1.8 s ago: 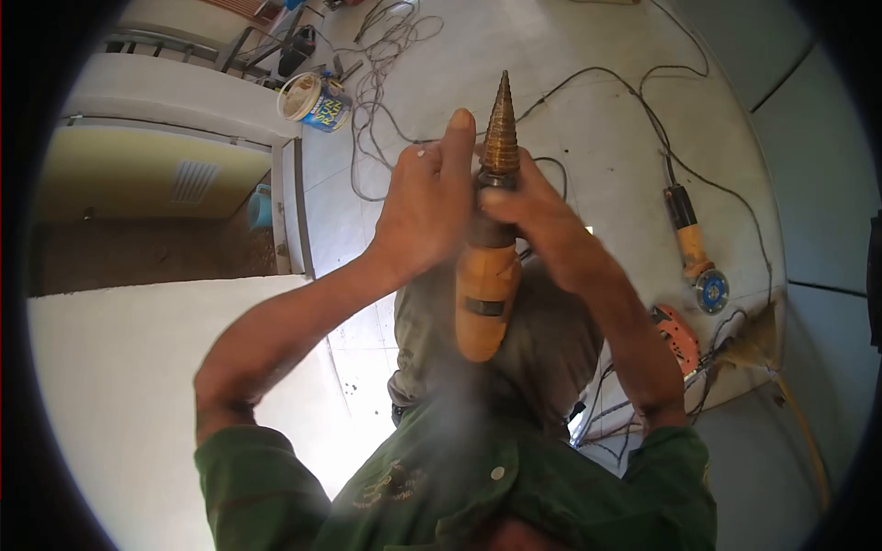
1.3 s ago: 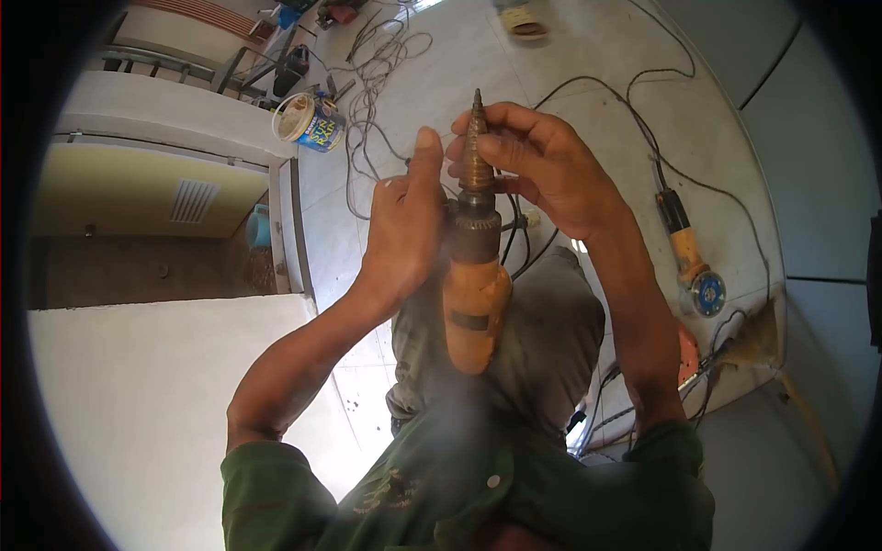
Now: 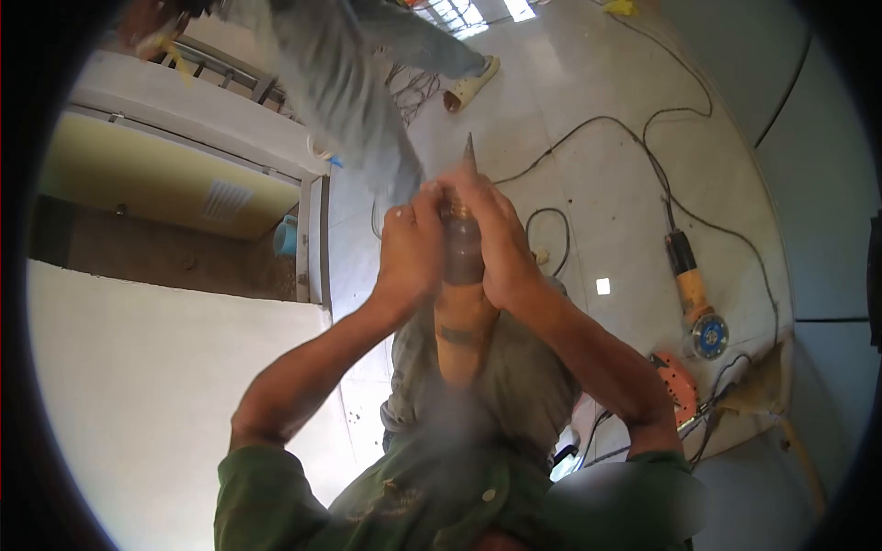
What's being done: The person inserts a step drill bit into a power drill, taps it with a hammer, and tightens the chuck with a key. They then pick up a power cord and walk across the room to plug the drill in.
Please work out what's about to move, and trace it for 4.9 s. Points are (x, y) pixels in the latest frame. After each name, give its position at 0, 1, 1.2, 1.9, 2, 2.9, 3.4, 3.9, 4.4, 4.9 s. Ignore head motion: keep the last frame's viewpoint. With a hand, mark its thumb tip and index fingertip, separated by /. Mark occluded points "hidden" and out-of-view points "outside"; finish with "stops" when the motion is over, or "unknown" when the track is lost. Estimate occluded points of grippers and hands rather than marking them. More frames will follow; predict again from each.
orange power drill: (463, 317) (439, 285) (452, 286) (446, 275) (445, 274) (438, 306) (420, 307) (452, 317) (418, 317) (422, 326)
gold step drill bit: (467, 172) (478, 193) (498, 191) (500, 186) (498, 186) (482, 197) (461, 181) (485, 196) (452, 194) (448, 204)
black metal chuck key: hidden hidden hidden (459, 217) (456, 219) (423, 231) hidden hidden hidden hidden
left hand: (443, 195)/(447, 207) (475, 229)/(477, 205) (451, 192)/(455, 201) (456, 206)/(454, 190) (445, 204)/(445, 189) (419, 232)/(408, 251) (425, 235)/(416, 252) (420, 261)/(413, 258) (397, 212)/(409, 230) (426, 240)/(430, 231)
right hand: (457, 178)/(440, 186) (421, 246)/(437, 198) (447, 243)/(477, 200) (453, 256)/(481, 219) (459, 251)/(485, 218) (432, 290)/(474, 239) (407, 249)/(454, 227) (449, 240)/(462, 231) (418, 238)/(432, 232) (440, 239)/(447, 213)

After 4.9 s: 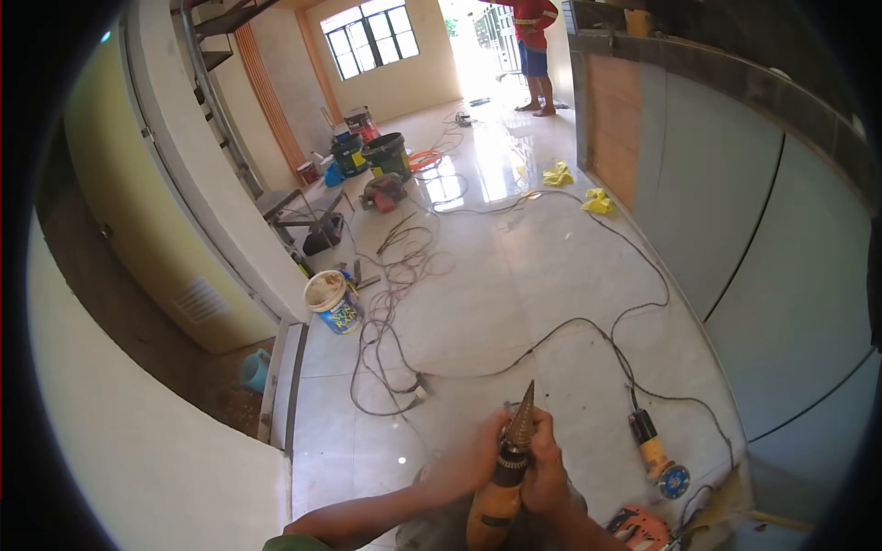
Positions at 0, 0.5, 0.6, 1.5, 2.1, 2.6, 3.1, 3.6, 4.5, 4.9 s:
orange power drill: (498, 503) (511, 507) (503, 503) (512, 458) (536, 489) (565, 489) (503, 498) (501, 520) (501, 479) (488, 466)
gold step drill bit: (522, 416) (534, 420) (532, 418) (523, 396) (551, 420) (580, 406) (528, 399) (521, 403) stops
left hand: (499, 440)/(499, 433) (523, 446)/(524, 427) (516, 441)/(520, 428) (510, 414)/(507, 421) (534, 418)/(536, 437) (558, 421)/(560, 419) (524, 397)/(515, 423) (512, 415)/(504, 427) (512, 447)/(500, 437) (489, 425)/(478, 437)
right hand: (522, 442)/(514, 421) (491, 460)/(490, 430) (487, 457)/(497, 420) (478, 459)/(517, 451) (518, 465)/(543, 454) (530, 474)/(571, 436) (535, 433)/(527, 410) (489, 425)/(492, 422) (488, 446)/(482, 414) (521, 415)/(519, 402)

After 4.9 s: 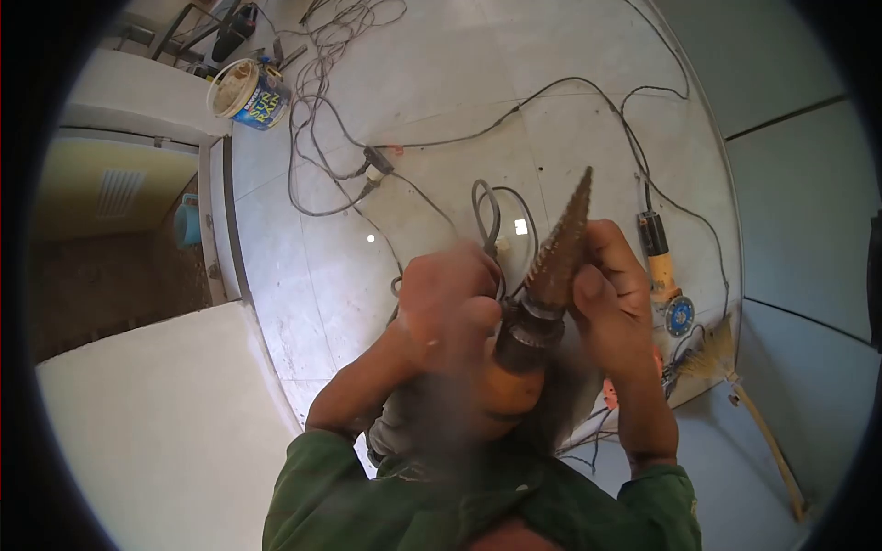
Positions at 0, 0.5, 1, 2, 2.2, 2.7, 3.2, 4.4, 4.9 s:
orange power drill: (511, 386) (512, 390) (507, 405) (538, 418) (541, 418) (530, 428) (529, 423) (589, 453) (541, 420)
gold step drill bit: (564, 245) (559, 247) (564, 253) (573, 258) (579, 262) (574, 269) (560, 257) (616, 298) (541, 252)
black metal chuck key: (499, 306) hidden hidden hidden hidden (506, 350) hidden hidden hidden
left hand: (509, 295)/(482, 308) (525, 310)/(502, 284) (465, 333)/(467, 342) (514, 322)/(498, 341) (522, 312)/(490, 343) (499, 351)/(486, 379) (496, 303)/(506, 343) (551, 337)/(529, 266) (594, 333)/(570, 299)
right hand: (583, 283)/(554, 226) (537, 369)/(526, 283) (514, 394)/(534, 299) (536, 392)/(526, 275) (544, 377)/(531, 255) (594, 351)/(512, 265) (512, 317)/(531, 283) (544, 398)/(560, 379) (490, 343)/(472, 304)

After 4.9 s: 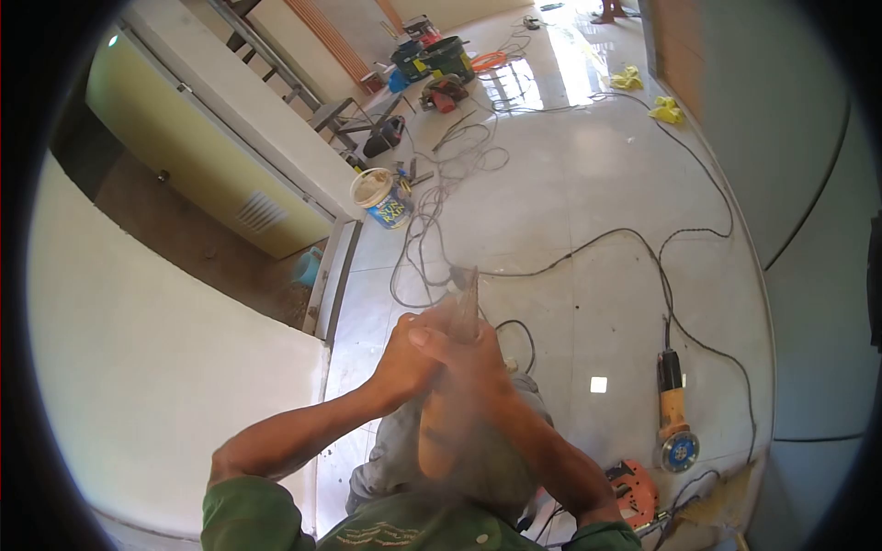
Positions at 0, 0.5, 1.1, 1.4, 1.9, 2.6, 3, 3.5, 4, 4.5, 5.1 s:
orange power drill: (444, 420) (459, 412) (466, 416) (446, 417) (430, 432) (405, 426) (402, 398) (409, 401) (454, 383) (436, 382) (437, 388)
gold step drill bit: (467, 309) (479, 305) (496, 325) (482, 313) (483, 332) (456, 343) (477, 329) (472, 336) (483, 343) (490, 332) (490, 335)
left hand: (457, 335)/(461, 324) (466, 343)/(461, 317) (480, 334)/(484, 333) (473, 324)/(483, 323) (470, 362)/(480, 337) (417, 335)/(426, 354) (432, 337)/(438, 334) (432, 324)/(436, 343) (478, 368)/(476, 359) (478, 343)/(494, 339) (453, 284)/(454, 303)
right hand: (421, 340)/(424, 324) (434, 344)/(439, 321) (441, 370)/(450, 344) (426, 354)/(439, 344) (431, 376)/(444, 358) (406, 370)/(451, 342) (415, 366)/(458, 358) (432, 363)/(466, 358) (429, 362)/(471, 361) (438, 351)/(486, 347) (438, 391)/(465, 357)

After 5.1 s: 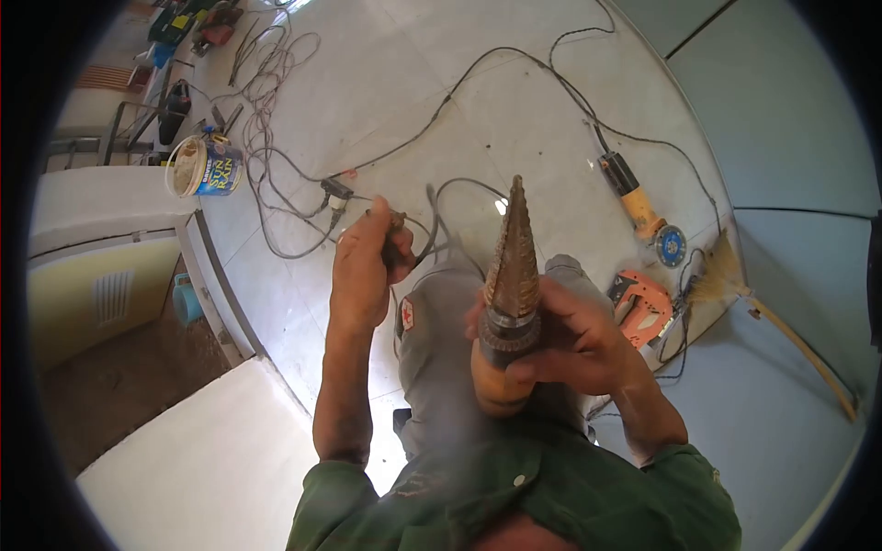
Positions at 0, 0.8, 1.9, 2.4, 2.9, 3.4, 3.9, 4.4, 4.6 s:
orange power drill: (502, 372) (493, 392) (490, 382) (489, 384) (488, 396) (481, 410) (487, 416) (485, 408) (483, 415)
gold step drill bit: (514, 251) (504, 258) hidden hidden (511, 249) (512, 269) (513, 269) (517, 259) (520, 264)
black metal chuck key: (394, 227) (401, 250) (472, 204) (469, 215) (373, 264) (426, 339) (460, 358) (449, 363) (441, 365)
left hand: (383, 205)/(401, 230) (404, 245)/(420, 253) (569, 225)/(520, 225) (550, 228)/(505, 234) (390, 267)/(386, 242) (408, 359)/(412, 345) (434, 373)/(440, 358) (430, 369)/(438, 351) (429, 358)/(444, 353)
right hand: (511, 376)/(495, 301) (496, 378)/(478, 296) (517, 361)/(487, 304) (495, 381)/(501, 289) (479, 390)/(504, 305) (486, 394)/(501, 306) (491, 403)/(499, 309) (486, 383)/(499, 300) (489, 390)/(503, 308)

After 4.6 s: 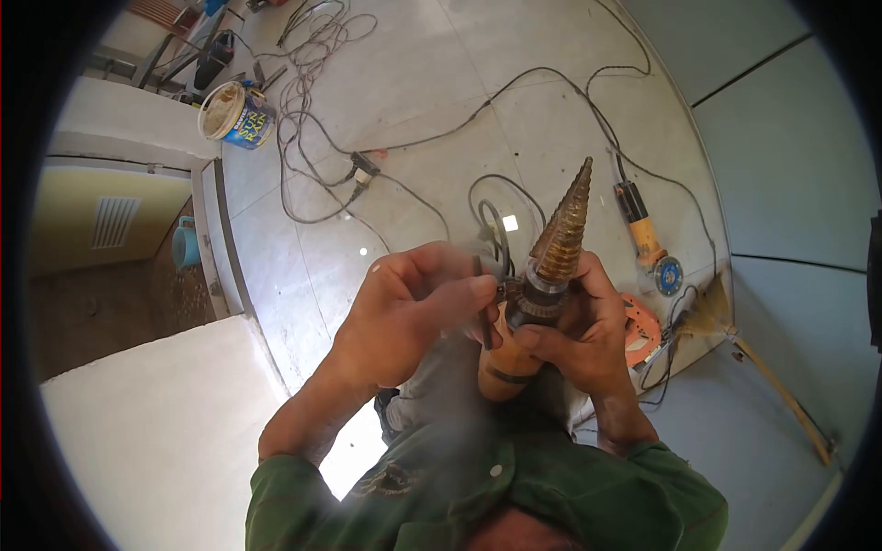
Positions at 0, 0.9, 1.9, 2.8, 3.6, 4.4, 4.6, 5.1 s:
orange power drill: (510, 361) (521, 357) (535, 380) (579, 387) (591, 361) (613, 356) (624, 351) (623, 331)
gold step drill bit: (565, 225) (570, 220) (554, 224) (577, 231) (589, 195) (609, 212) (617, 205) (605, 200)
left hand: (481, 285)/(490, 287) (508, 276)/(493, 302) (520, 220)/(498, 275) (577, 261)/(561, 242) (564, 237)/(544, 230) (600, 228)/(567, 226) (595, 198)/(573, 241) (624, 195)/(605, 234)
right hand: (522, 333)/(541, 264) (523, 311)/(551, 251) (519, 292)/(517, 253) (568, 312)/(557, 253) (582, 233)/(529, 237) (592, 275)/(549, 241) (620, 264)/(558, 227) (609, 305)/(583, 241)

